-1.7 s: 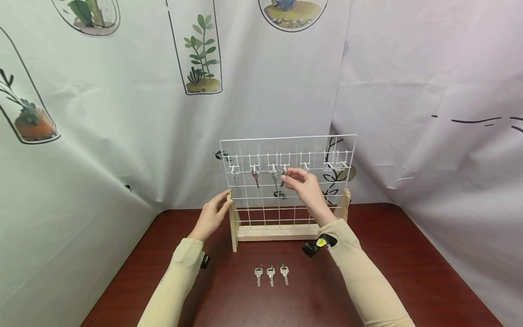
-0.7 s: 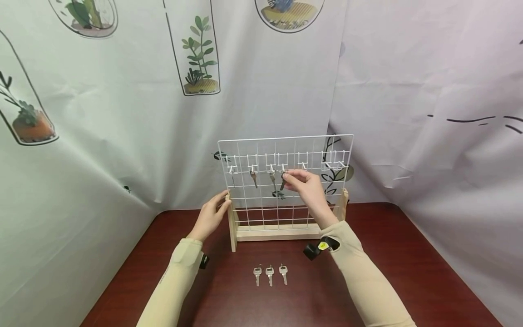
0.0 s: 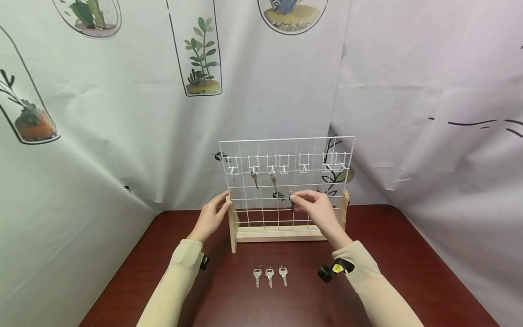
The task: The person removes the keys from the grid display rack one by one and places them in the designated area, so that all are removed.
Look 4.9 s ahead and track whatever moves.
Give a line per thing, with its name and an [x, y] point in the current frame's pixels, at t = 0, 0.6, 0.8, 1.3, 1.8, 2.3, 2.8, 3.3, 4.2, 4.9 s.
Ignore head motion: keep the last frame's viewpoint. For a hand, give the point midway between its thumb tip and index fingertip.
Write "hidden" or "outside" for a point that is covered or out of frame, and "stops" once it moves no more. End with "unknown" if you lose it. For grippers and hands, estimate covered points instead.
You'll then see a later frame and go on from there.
silver key with ring: [293, 203] [301, 224] [301, 231] [301, 250] [302, 260] [300, 268] [300, 270] [301, 271] [297, 272] [296, 272]
right hand: [288, 197] [296, 221] [296, 229] [297, 246] [298, 258] [294, 267] [294, 270] [295, 272] stops

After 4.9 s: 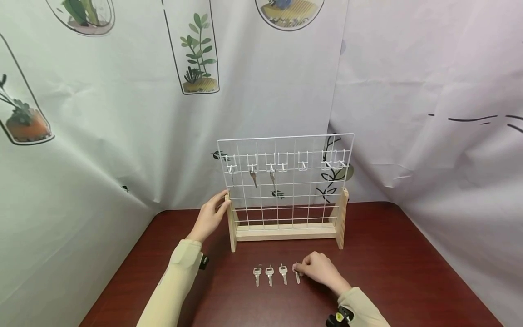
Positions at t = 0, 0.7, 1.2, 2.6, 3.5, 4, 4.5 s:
silver key with ring: [273, 179] [273, 179] [273, 179] [273, 180] [272, 183] [274, 187] [294, 189]
right hand: [295, 275] [298, 238] [292, 201] [268, 176] [269, 176] [272, 182] [294, 184]

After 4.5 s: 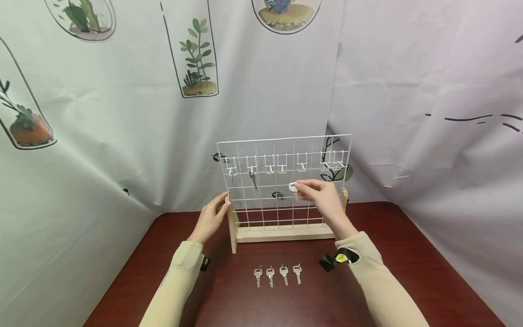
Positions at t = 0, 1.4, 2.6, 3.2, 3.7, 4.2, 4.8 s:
silver key with ring: [293, 190] [311, 234] [310, 267] [312, 272] stops
right hand: [293, 185] [311, 229] [309, 265] [310, 270] [311, 271] [313, 272] [315, 264]

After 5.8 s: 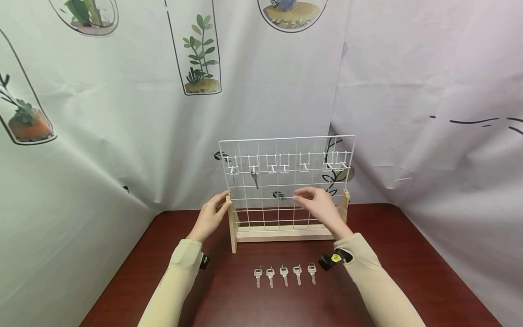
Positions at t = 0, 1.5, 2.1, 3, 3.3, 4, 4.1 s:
silver key with ring: [255, 180] [251, 180] [253, 184] [257, 190] [268, 195] [292, 201] [294, 201]
right hand: [291, 197] [247, 174] [246, 177] [250, 183] [260, 188] [288, 195] [291, 196]

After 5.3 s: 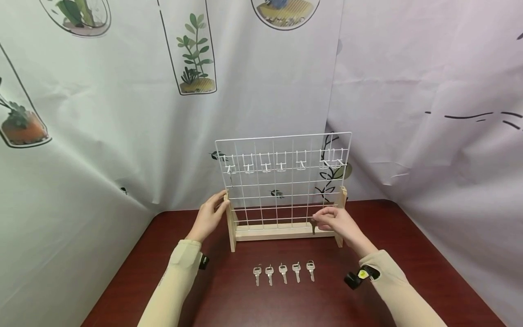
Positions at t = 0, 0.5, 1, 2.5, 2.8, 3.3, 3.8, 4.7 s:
silver key with ring: [314, 224] [319, 244] [323, 260] [324, 266] stops
right hand: [312, 219] [317, 240] [320, 254] [325, 261] [327, 258] [332, 233] [330, 211] [274, 192]

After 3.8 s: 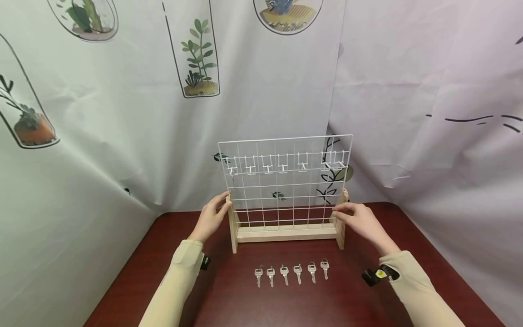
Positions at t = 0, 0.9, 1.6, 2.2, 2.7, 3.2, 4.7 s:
silver key with ring: [234, 180] [234, 180] [234, 180] [234, 180] [232, 182] [232, 186] [264, 183]
right hand: [331, 212] [276, 193] [243, 188] [229, 184] [224, 177] [226, 177] [258, 176]

